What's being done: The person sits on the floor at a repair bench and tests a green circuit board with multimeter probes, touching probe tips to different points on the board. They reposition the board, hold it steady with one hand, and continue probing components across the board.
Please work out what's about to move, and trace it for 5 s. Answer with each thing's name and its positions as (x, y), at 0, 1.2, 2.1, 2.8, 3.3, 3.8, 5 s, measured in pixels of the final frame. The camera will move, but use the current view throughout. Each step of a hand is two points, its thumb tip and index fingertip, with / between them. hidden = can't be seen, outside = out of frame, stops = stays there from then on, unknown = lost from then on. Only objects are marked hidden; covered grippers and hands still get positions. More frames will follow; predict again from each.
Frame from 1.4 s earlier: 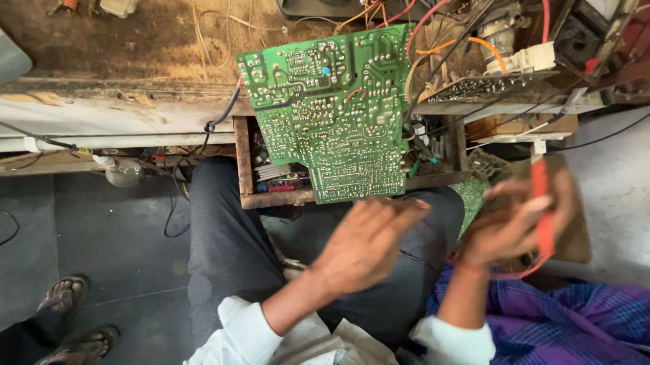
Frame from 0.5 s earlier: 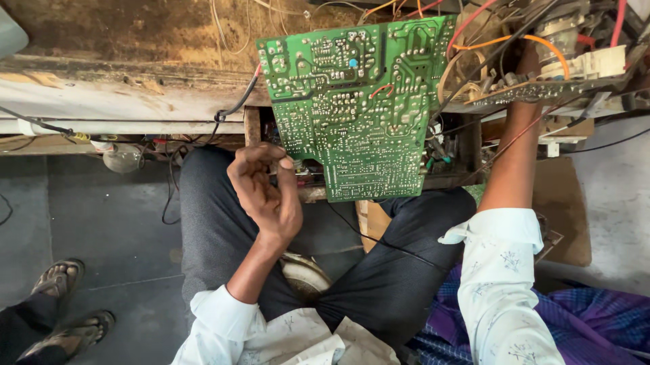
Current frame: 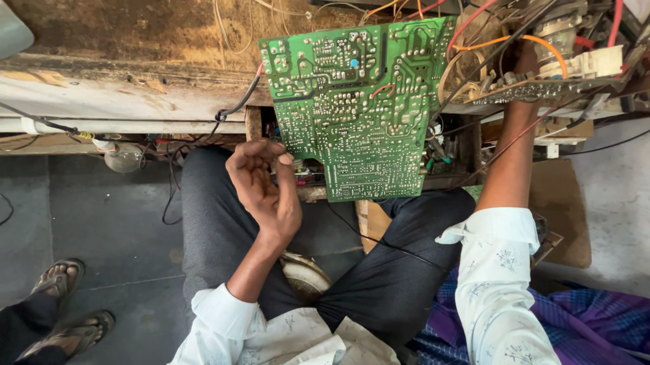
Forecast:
red multimeter probe: hidden (522, 171) (394, 115) (390, 113) (389, 116) (385, 118) (376, 124)
left hand: (282, 157)/(260, 145) (282, 107)/(289, 104) (277, 104)/(295, 110) (278, 106)/(297, 115) stops
right hand: (523, 21)/(517, 15) (525, 161)/(529, 159) (388, 119)/(399, 102) (385, 114)/(395, 98) (384, 116)/(394, 102) (380, 116)/(390, 103) (373, 119)/(382, 106)

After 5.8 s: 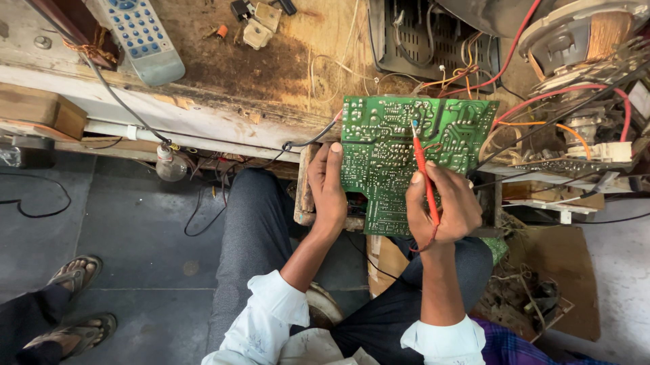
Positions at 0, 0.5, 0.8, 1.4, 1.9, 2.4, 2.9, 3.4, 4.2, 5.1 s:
red multimeter probe: (426, 176) (428, 177) (426, 177) (421, 177) (424, 179) (424, 178) (417, 175) (417, 173) (420, 175) (412, 176)
right hand: (420, 171)/(432, 162) (423, 174)/(435, 165) (422, 173)/(432, 162) (418, 173)/(423, 163) (418, 176)/(422, 168) (419, 182)/(425, 170) (413, 177)/(418, 167) (414, 183)/(414, 171) (416, 185)/(416, 173) (410, 186)/(407, 175)

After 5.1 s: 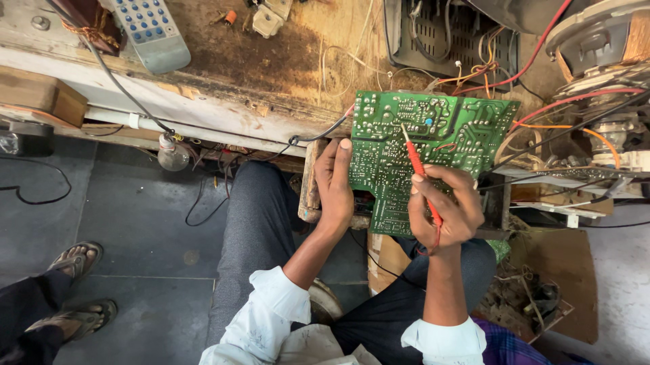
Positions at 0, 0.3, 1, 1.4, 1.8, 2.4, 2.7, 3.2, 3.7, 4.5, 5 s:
red multimeter probe: (421, 175) (423, 174) (421, 167) (420, 166) (418, 166) (415, 165) (428, 165) (433, 164) (425, 162) (428, 163) (420, 161)
right hand: (419, 185)/(417, 174) (419, 184)/(419, 172) (418, 177)/(418, 168) (417, 174)/(416, 166) (413, 173)/(410, 168) (410, 174)/(409, 170) (422, 171)/(429, 165) (427, 169)/(437, 161) (419, 167)/(427, 159) (421, 170)/(427, 162) (414, 168)/(419, 160)

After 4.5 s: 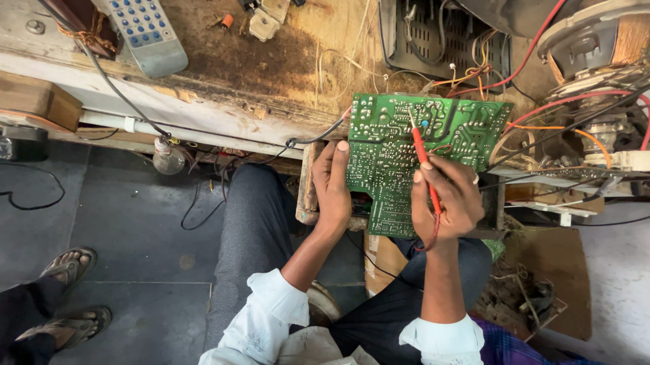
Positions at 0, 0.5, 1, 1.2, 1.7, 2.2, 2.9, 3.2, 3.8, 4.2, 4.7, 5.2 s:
red multimeter probe: (425, 164) (417, 162) (417, 158) (416, 160) (416, 157) (420, 164) (452, 191) (434, 204) (427, 197) stops
right hand: (417, 171)/(423, 163) (410, 169)/(415, 162) (410, 165)/(414, 157) (409, 168)/(415, 160) (410, 164)/(416, 154) (414, 170)/(423, 160) (446, 203)/(459, 191) (428, 212)/(437, 203) (423, 207)/(429, 195) stops

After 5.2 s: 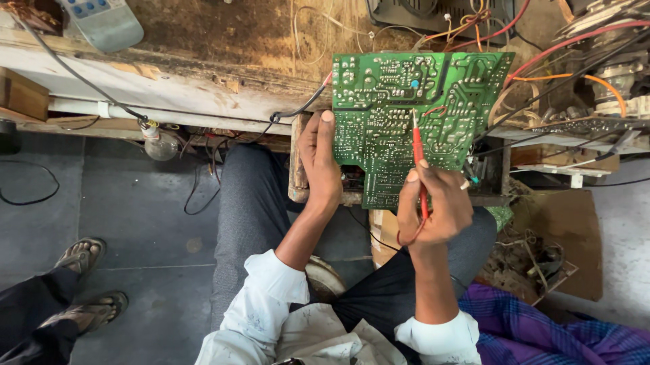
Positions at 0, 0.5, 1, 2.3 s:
right hand: (417, 174)/(421, 165) (418, 173)/(422, 163) (406, 176)/(408, 169) (398, 173)/(399, 167)

